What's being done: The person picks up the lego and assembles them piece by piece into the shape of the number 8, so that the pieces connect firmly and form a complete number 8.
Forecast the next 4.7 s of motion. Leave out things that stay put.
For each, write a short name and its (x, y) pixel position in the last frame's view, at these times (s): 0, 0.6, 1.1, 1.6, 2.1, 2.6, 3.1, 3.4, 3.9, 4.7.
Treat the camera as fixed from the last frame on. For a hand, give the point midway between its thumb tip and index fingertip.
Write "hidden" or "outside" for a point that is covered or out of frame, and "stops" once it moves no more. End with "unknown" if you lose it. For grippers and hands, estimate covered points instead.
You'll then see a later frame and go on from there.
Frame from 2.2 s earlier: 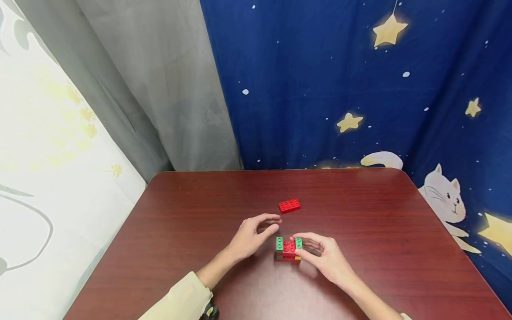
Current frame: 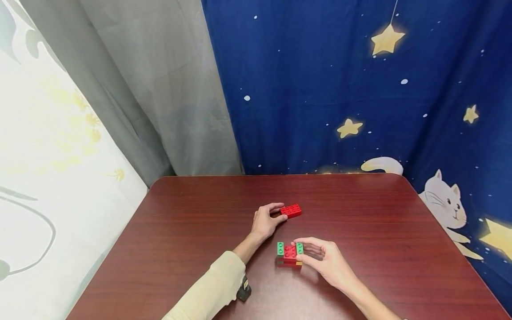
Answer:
red 2x4 lego brick: (290, 211) (290, 213) (285, 218) (285, 230) (287, 238) stops
left hand: (282, 210) (279, 213) (273, 218) (274, 230) (276, 238) (277, 240) stops

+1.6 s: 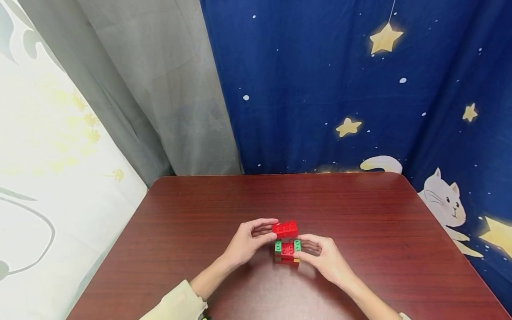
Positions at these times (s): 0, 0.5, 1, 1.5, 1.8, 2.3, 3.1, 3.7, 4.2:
red 2x4 lego brick: (285, 229) (287, 237) (287, 240) stops
left hand: (274, 230) (276, 238) (276, 240) stops

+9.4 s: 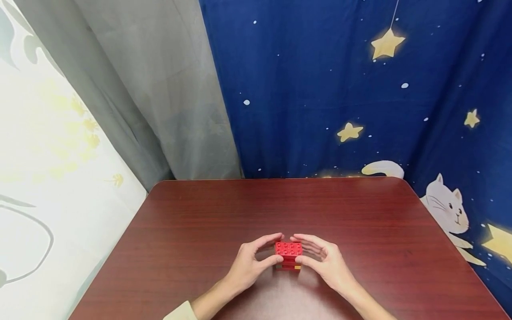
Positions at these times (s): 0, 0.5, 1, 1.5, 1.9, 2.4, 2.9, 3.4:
red 2x4 lego brick: (289, 249) (289, 249) (289, 250) (289, 249) (287, 242) (284, 232) (282, 225) (282, 222)
red, green and yellow lego assembly: (289, 264) (289, 264) (288, 265) (288, 266) (287, 261) (285, 253) (283, 245) (282, 240)
left hand: (279, 248) (275, 251) (276, 255) (275, 255) (274, 250) (271, 242) (270, 237) (269, 234)
right hand: (291, 248) (291, 255) (292, 257) (292, 256) (292, 251) (289, 243) (288, 239) (287, 236)

